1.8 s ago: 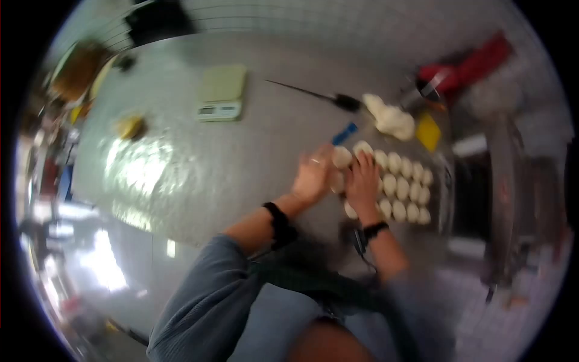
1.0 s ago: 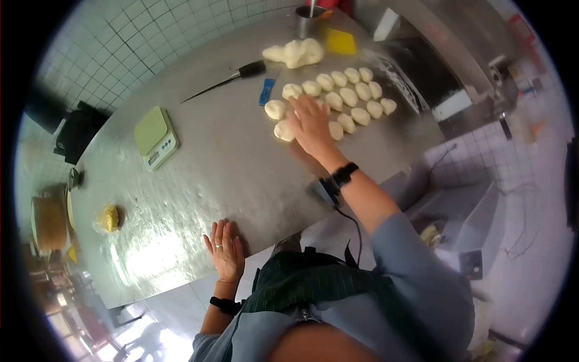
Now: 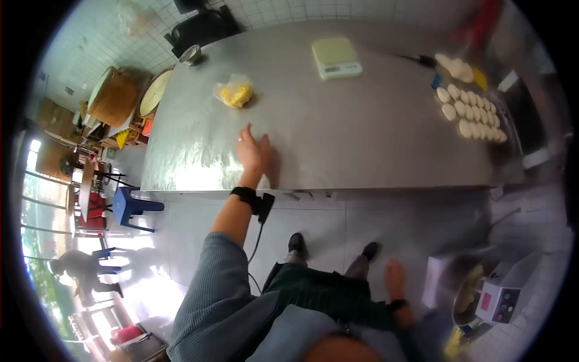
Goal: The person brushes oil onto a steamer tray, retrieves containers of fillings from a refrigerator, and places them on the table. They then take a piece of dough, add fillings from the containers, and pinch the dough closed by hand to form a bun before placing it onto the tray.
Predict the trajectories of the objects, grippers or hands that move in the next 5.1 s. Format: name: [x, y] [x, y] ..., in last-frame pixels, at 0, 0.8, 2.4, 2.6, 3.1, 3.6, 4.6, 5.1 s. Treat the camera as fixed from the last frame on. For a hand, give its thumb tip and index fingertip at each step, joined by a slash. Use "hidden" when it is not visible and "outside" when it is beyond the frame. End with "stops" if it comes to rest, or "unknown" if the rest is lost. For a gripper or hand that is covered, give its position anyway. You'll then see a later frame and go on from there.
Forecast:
plastic bag with yellow contents: [235, 93] [249, 94] [387, 45] stops
left hand: [267, 133]/[251, 120] [239, 79]/[235, 71] [224, 290]/[228, 293] [226, 292]/[231, 296] [154, 228]/[158, 232] [139, 225]/[142, 228] [110, 184]/[112, 186] [132, 124]/[135, 126]
right hand: [385, 264]/[389, 257] [345, 288]/[348, 287] [266, 214]/[270, 215] [240, 215]/[244, 216] [207, 202]/[211, 201] [159, 197]/[163, 197] [152, 160]/[153, 163] [147, 121]/[155, 120]

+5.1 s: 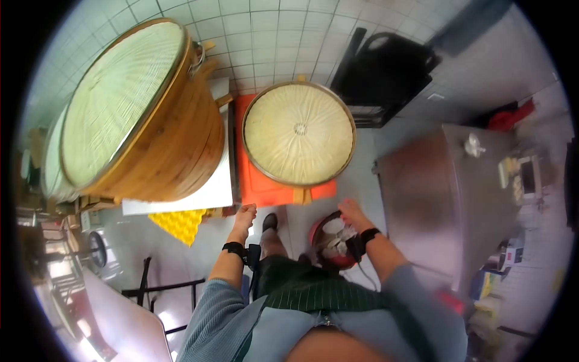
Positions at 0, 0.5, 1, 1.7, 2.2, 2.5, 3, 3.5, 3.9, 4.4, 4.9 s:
round bamboo steamer tray: [299, 133] [297, 132] [314, 142] [370, 240] [403, 229] [415, 230] [423, 249] [462, 221] [475, 207] [485, 200] [484, 184]
left hand: [254, 202]/[254, 204] [256, 165]/[251, 165] [268, 179]/[262, 175] [313, 255]/[309, 248] [327, 262]/[330, 249] [337, 243]/[342, 233] [380, 246]/[375, 242] [434, 228]/[427, 230] [460, 233]/[453, 238] [479, 229]/[475, 227] [492, 207]/[485, 205]
right hand: [337, 203]/[342, 198] [321, 175]/[328, 180] [346, 203]/[347, 197] [376, 296]/[376, 292] [385, 299]/[396, 292] [381, 297]/[393, 295] [414, 298]/[415, 298] [465, 262]/[468, 260] [484, 237]/[487, 231] [498, 225]/[498, 218] [508, 207]/[507, 204]

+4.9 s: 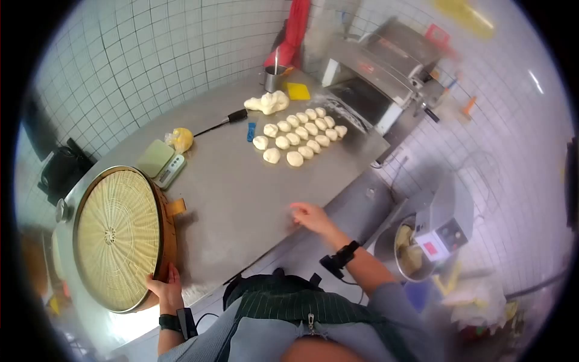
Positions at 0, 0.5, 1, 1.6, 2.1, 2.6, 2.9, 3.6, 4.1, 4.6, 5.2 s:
metal oil cup with ladle: [274, 79] [274, 79] [278, 80] [254, 104] [173, 275] [137, 316] [112, 302] [84, 302] [88, 323] [99, 339] [98, 332]
wooden-handled oil brush: [287, 71] [287, 71] [283, 77] [277, 101] [189, 273] [116, 303] [100, 283] [61, 271] [123, 201] [118, 189] [109, 170]
left hand: [147, 269]/[157, 265] [187, 266]/[190, 265] [243, 212]/[239, 215] [256, 172]/[243, 171] [199, 296]/[209, 293] [157, 339]/[170, 339] [126, 327]/[139, 332] [88, 322]/[100, 328] [92, 340]/[104, 348] [105, 355]/[116, 360] [102, 349]/[112, 354]
right hand: [293, 210]/[289, 204] [305, 88]/[303, 88] [284, 75]/[285, 81] [269, 90]/[263, 91] [193, 241]/[167, 241] [112, 300]/[112, 296] [96, 288]/[102, 283] [59, 255]/[62, 253] [122, 195]/[131, 191] [110, 183]/[115, 179] [105, 166]/[112, 163]

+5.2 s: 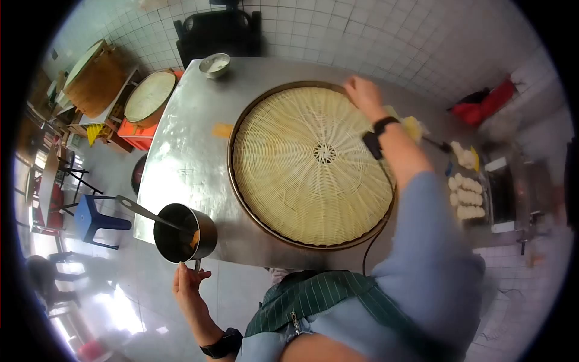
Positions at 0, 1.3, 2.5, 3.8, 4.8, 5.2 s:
metal oil cup with ladle: [185, 233] [194, 211] [177, 227] [469, 241] [450, 125] [450, 128]
wooden-handled oil brush: [348, 91] [383, 159] [297, 91] [483, 258] [464, 120] [465, 122]
left hand: [178, 261]/[192, 275] [181, 240]/[190, 256] [170, 254]/[183, 268] [465, 248]/[459, 263] [451, 129]/[447, 133] [456, 222]/[450, 218]
right hand: [343, 82]/[347, 84] [385, 143]/[382, 155] [297, 82]/[301, 85] [494, 282]/[505, 272] [472, 259]/[472, 256] [465, 223]/[464, 222]

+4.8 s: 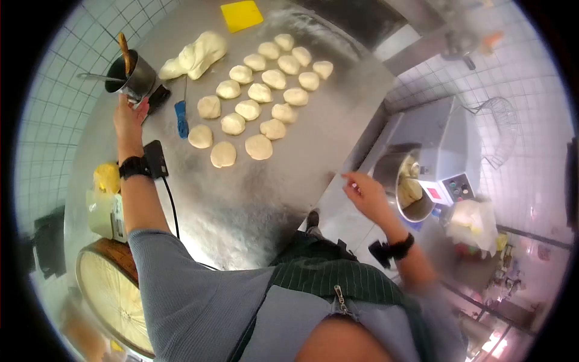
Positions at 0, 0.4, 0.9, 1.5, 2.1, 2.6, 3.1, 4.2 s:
steel refrigerator door: hidden hidden [310, 226] [273, 256] [338, 241] [351, 223] [359, 222] hidden
translucent plastic lid: hidden hidden hidden hidden hidden [239, 181] [232, 191] [275, 265]
left hand: [124, 91]/[133, 93] [215, 228]/[211, 217] [252, 301]/[250, 297] [247, 345]/[246, 342] [245, 294]/[243, 291] [224, 219]/[229, 218] [219, 228]/[220, 219] [250, 316]/[246, 313]
right hand: [346, 186]/[345, 174] [270, 155]/[273, 148] [309, 239]/[305, 236] [234, 308]/[227, 304] [369, 293]/[369, 288] [399, 277]/[400, 272] [404, 278]/[409, 271] [296, 266]/[289, 263]

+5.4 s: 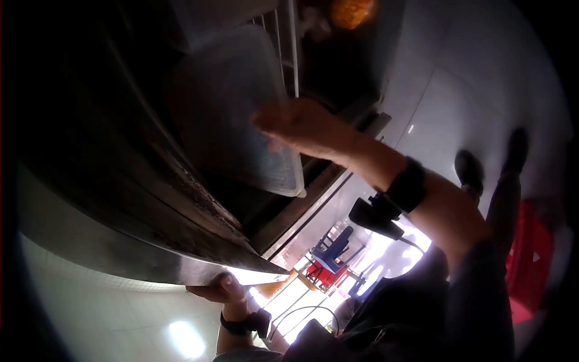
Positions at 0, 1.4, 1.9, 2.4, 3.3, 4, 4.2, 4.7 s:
translucent plastic lid: [237, 113] [162, 82] hidden hidden hidden hidden hidden hidden
plastic container of filling: [222, 16] [222, 16] [222, 16] outside hidden [79, 181] [79, 191] [92, 190]
left hand: [222, 276]/[181, 265] [230, 274]/[181, 267] [228, 272]/[183, 257] [227, 267]/[185, 257] [221, 267]/[177, 263] [224, 272]/[181, 260] [225, 270]/[184, 258] [264, 294]/[242, 296]
right hand: [258, 116]/[267, 135] [177, 118]/[182, 109] [197, 69]/[203, 15] unknown

